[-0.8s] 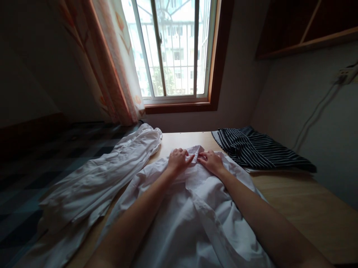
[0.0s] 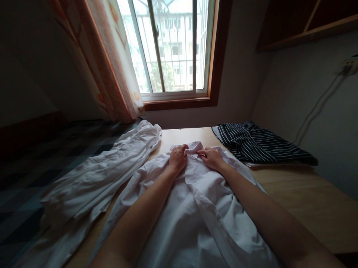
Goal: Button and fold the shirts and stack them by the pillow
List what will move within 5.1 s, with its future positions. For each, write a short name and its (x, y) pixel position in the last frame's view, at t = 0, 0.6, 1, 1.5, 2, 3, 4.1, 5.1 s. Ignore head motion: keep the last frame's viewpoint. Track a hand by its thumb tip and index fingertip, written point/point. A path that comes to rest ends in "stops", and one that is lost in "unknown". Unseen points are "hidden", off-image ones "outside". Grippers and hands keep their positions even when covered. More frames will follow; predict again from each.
left hand: (184, 153)/(188, 149) (192, 157)/(196, 155) (195, 157)/(196, 153) (193, 156)/(193, 156) (192, 156)/(193, 152) (190, 158)/(192, 154) (189, 161)/(189, 155) (164, 152)/(163, 154)
right hand: (200, 156)/(197, 154) (204, 154)/(200, 154) (210, 151)/(208, 149) (204, 152)/(200, 151) (202, 153)/(200, 148) (201, 153)/(198, 148) (194, 158)/(189, 157) (193, 158)/(190, 157)

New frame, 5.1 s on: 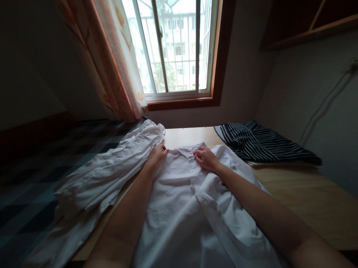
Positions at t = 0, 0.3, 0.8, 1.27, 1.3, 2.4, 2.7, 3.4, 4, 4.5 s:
left hand: (168, 150)/(166, 152) (166, 149)/(165, 150) (181, 156)/(180, 154) (185, 163)/(180, 156) (185, 163)/(180, 156) (193, 172)/(195, 163) (193, 172)/(195, 161) (187, 161)/(183, 152) (186, 160)/(187, 154) (192, 165)/(194, 158)
right hand: (195, 156)/(192, 155) (194, 158)/(189, 155) (194, 158)/(190, 155) (193, 163)/(191, 156) (193, 164)/(191, 156) (197, 167)/(194, 161) (201, 162)/(197, 163) (198, 165)/(197, 162) (198, 165)/(197, 161) (199, 163)/(199, 151)

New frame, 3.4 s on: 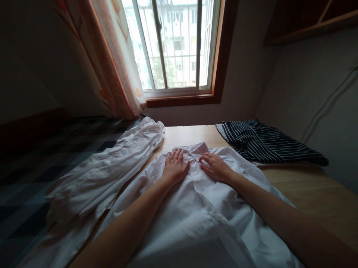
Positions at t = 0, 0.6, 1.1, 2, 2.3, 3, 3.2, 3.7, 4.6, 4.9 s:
left hand: (189, 161)/(184, 151) (187, 159)/(188, 153) (194, 166)/(196, 158) (194, 166)/(196, 158) (192, 165)/(190, 155) (186, 160)/(189, 158) (187, 159)/(189, 155) (194, 158)/(192, 154) (192, 154)/(191, 153) (192, 154)/(191, 153)
right hand: (200, 165)/(199, 162) (201, 165)/(199, 161) (201, 163)/(201, 150) (198, 152)/(197, 146) (196, 153)/(191, 152) (196, 155)/(193, 154) (196, 154)/(193, 154) (192, 155)/(196, 157) (197, 151)/(195, 153) (196, 151)/(195, 154)

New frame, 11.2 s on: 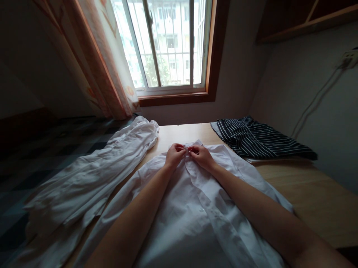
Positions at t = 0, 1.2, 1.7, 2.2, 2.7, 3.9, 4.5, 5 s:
right hand: (191, 153)/(186, 151) (191, 154)/(185, 151) (191, 155)/(187, 154) (190, 155)/(187, 154) (190, 155)/(187, 154) (194, 152)/(191, 150) (191, 154)/(193, 149) (191, 153)/(194, 148)

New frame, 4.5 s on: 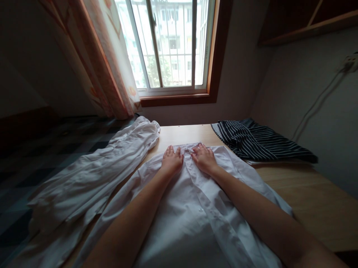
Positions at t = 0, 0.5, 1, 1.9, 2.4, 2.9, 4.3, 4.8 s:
white button-up shirt: (197, 201) (197, 201) (197, 193) stops
left hand: (182, 155)/(179, 148) (182, 154)/(178, 148) (183, 148)/(179, 142) (183, 143)/(184, 137) (194, 159)/(193, 153) (187, 155)/(191, 153) (184, 157)/(188, 153) (187, 153)/(191, 154)
right hand: (192, 154)/(193, 150) (191, 154)/(194, 149) (192, 148)/(194, 143) (192, 144)/(195, 140) (192, 144)/(195, 140) (193, 150)/(190, 147) (194, 155)/(193, 154) (194, 153)/(192, 153)

